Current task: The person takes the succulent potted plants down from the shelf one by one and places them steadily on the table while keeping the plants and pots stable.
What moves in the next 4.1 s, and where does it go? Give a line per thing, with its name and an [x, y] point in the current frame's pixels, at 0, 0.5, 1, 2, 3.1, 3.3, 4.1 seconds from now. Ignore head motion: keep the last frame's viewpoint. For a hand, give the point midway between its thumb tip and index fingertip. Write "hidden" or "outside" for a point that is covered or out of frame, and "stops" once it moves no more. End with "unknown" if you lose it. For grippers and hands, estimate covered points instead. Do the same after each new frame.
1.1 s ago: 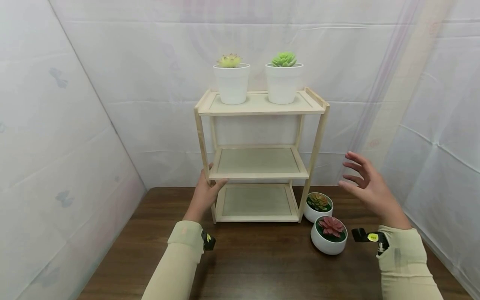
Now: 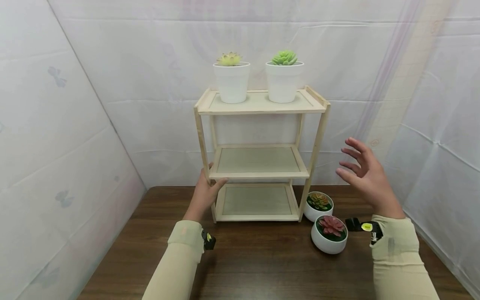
right hand: [337, 155] [336, 147] [337, 140] [334, 127] [326, 117] [323, 115] [312, 108]

